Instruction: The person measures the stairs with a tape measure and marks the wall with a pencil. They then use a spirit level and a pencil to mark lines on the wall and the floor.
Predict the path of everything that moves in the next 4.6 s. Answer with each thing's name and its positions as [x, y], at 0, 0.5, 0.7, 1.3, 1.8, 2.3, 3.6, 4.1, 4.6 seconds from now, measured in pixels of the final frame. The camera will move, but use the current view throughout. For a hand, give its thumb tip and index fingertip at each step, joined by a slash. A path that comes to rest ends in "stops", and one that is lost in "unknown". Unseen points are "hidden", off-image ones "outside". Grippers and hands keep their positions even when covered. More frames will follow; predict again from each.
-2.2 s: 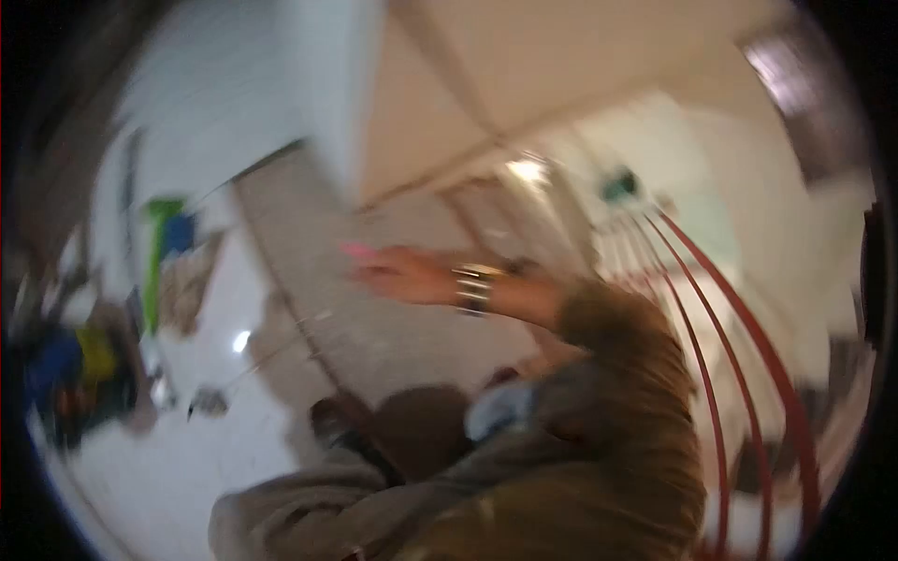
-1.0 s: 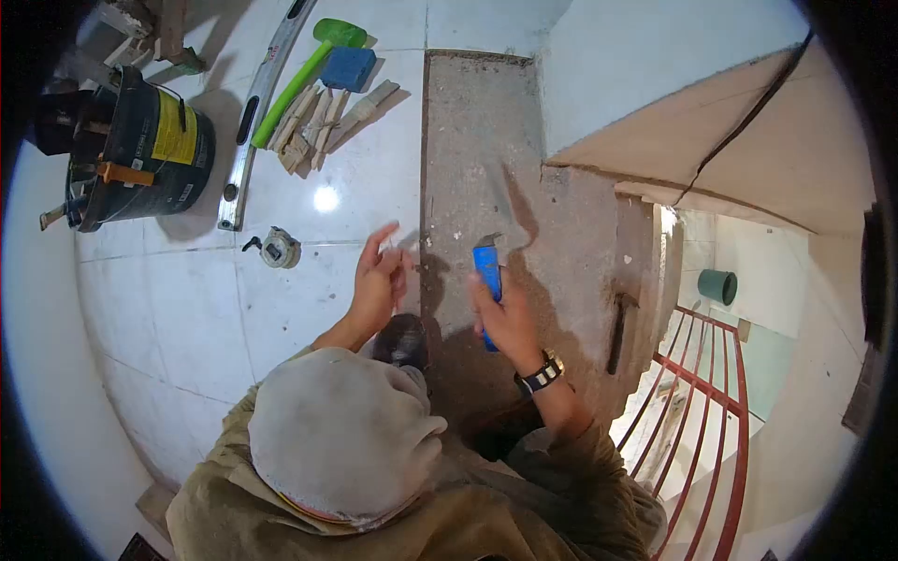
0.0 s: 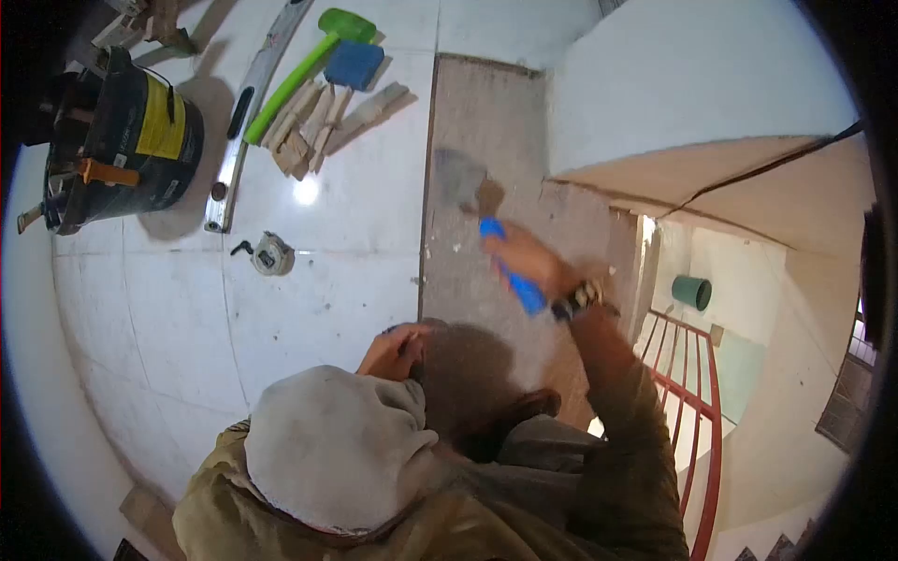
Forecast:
blue-handled trowel: [490, 227] [480, 332] [478, 267] [501, 231] [350, 160] [370, 113] [379, 69] stops
tape measure with green blade: [271, 254] [271, 254] [271, 254] [271, 254] [271, 254] [271, 254] [387, 289] [467, 238] [355, 172]
pink pencil: hidden hidden hidden hidden hidden hidden [502, 244] [577, 233] [657, 217]
blue sponge: [354, 65] [354, 65] [354, 65] [354, 65] [337, 57] [309, 52] stops
pile of wooden wedges: [305, 126] [305, 126] [305, 126] [305, 126] [293, 128] [269, 124] stops
flat cement-stained wooden piece: [365, 115] [365, 115] [365, 115] [365, 115] [325, 119] [334, 96] stops
left hand: [418, 340]/[425, 333] [398, 324]/[404, 319] [397, 325]/[405, 321] [396, 324]/[406, 321] [409, 329]/[419, 326] [405, 331]/[417, 326] [410, 314]/[434, 251] [467, 256]/[472, 222] [357, 181]/[360, 172]
right hand: [487, 246]/[492, 246] [482, 353]/[489, 349] [475, 289]/[479, 286] [499, 287]/[503, 266] [334, 196]/[351, 192] [355, 156]/[382, 140] [498, 259]/[489, 270] [565, 240]/[561, 240] [647, 213]/[644, 215]

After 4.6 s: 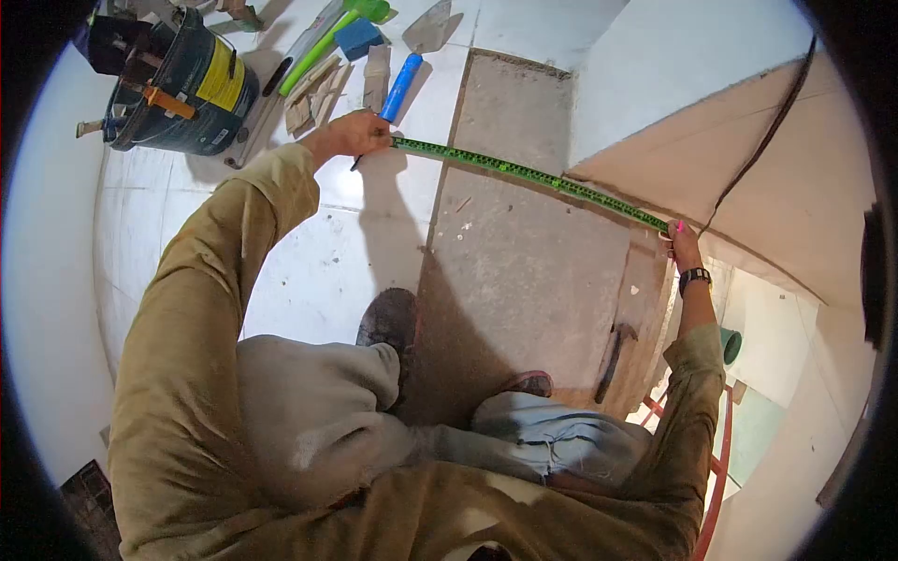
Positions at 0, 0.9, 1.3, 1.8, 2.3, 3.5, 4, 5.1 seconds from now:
pink pencil: [679, 229] [650, 243] [655, 237] [667, 271] [669, 271] [668, 224] stops
left hand: [380, 148]/[385, 142] [392, 138]/[386, 134] [395, 136]/[389, 133] [395, 138]/[389, 133] [393, 135]/[386, 131] [391, 134]/[385, 130] [395, 136]/[388, 133] [399, 135]/[389, 133]
right hand: [669, 224]/[666, 225] [659, 225]/[658, 227] [658, 228]/[647, 232] [675, 248]/[669, 262] [674, 259]/[668, 262] [673, 230]/[669, 229] [669, 225]/[665, 225] [670, 222]/[664, 221]

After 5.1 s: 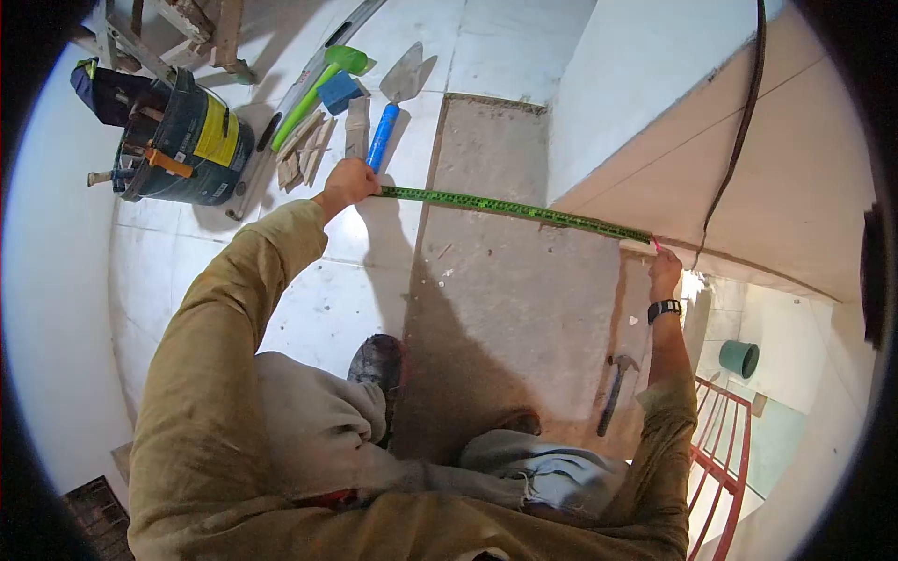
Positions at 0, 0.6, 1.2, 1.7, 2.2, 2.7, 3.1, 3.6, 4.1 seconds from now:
tape measure with green blade: [368, 187] [343, 195] [293, 223] [288, 215] [288, 215] [288, 215] [288, 215] [288, 215] hidden
silver spirit level: [292, 101] [292, 101] [292, 101] [292, 101] [291, 91] [166, 73] [47, 162] [787, 330] [746, 301]
pink pencil: [655, 245] [671, 289] hidden hidden hidden hidden hidden hidden [727, 394]
left hand: [379, 188]/[370, 186] [353, 199]/[344, 199] [301, 227]/[291, 210] [255, 176]/[247, 171] [282, 136]/[281, 110] [130, 88]/[156, 56] unknown
right hand: [659, 248]/[655, 248] [676, 291]/[672, 296] [671, 300]/[675, 308] [669, 349]/[672, 337] [686, 473]/[689, 480] [730, 397]/[728, 399] [733, 321]/[735, 323] [728, 342]/[724, 341] [729, 397]/[725, 389]

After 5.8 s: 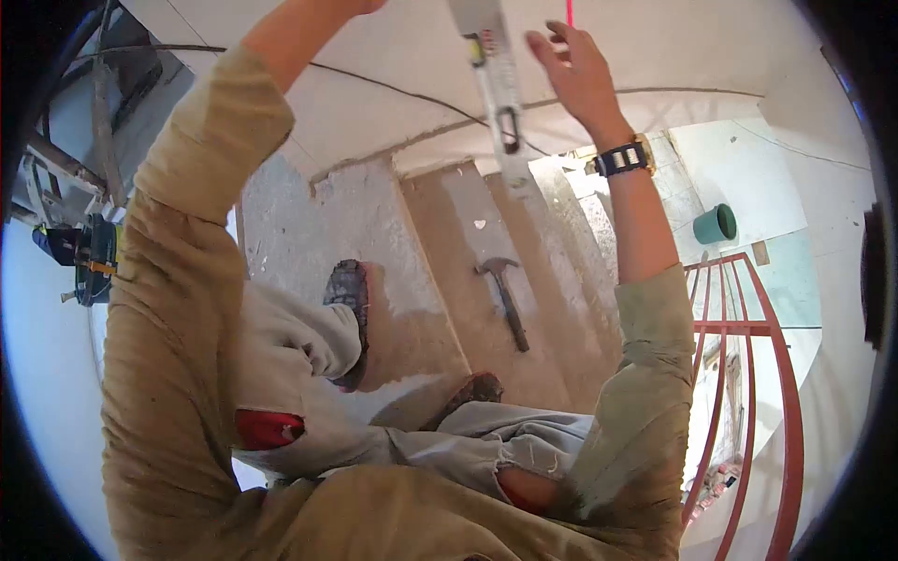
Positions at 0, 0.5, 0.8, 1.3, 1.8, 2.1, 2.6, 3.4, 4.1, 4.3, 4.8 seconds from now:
silver spirit level: [488, 56] [390, 86] [381, 90] [378, 82] [381, 81] [378, 71] [378, 61] [376, 59] stops
pink pencil: [570, 14] [635, 222] [635, 224] [627, 219] stops
left hand: outside [387, 32]/[382, 19] [363, 22]/[352, 20] [365, 12]/[349, 7] [367, 17]/[352, 14] [366, 23]/[330, 31] [371, 22]/[332, 32] [369, 22]/[339, 31] [360, 18]/[333, 37] stops
right hand: [531, 41]/[550, 30] [637, 209]/[632, 214] [639, 211]/[634, 215] [630, 208]/[626, 212] [629, 211]/[623, 212] [631, 208]/[624, 211] [629, 208]/[625, 209] [621, 218]/[624, 223] [630, 209]/[626, 213] stops

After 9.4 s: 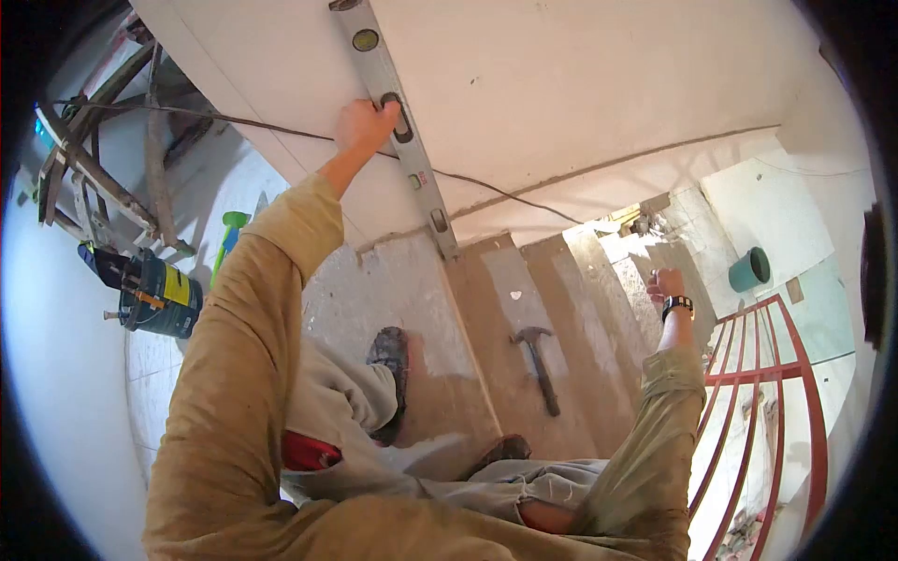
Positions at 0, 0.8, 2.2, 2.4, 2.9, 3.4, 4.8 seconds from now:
pink pencil: [654, 282] [575, 254] [457, 237] [458, 224] [459, 234] [459, 232] [457, 226]
right hand: [657, 270]/[653, 274] [580, 260]/[583, 260] [460, 238]/[458, 242] [465, 231]/[461, 235] [466, 242]/[464, 248] [464, 238]/[463, 245] [459, 232]/[464, 236]

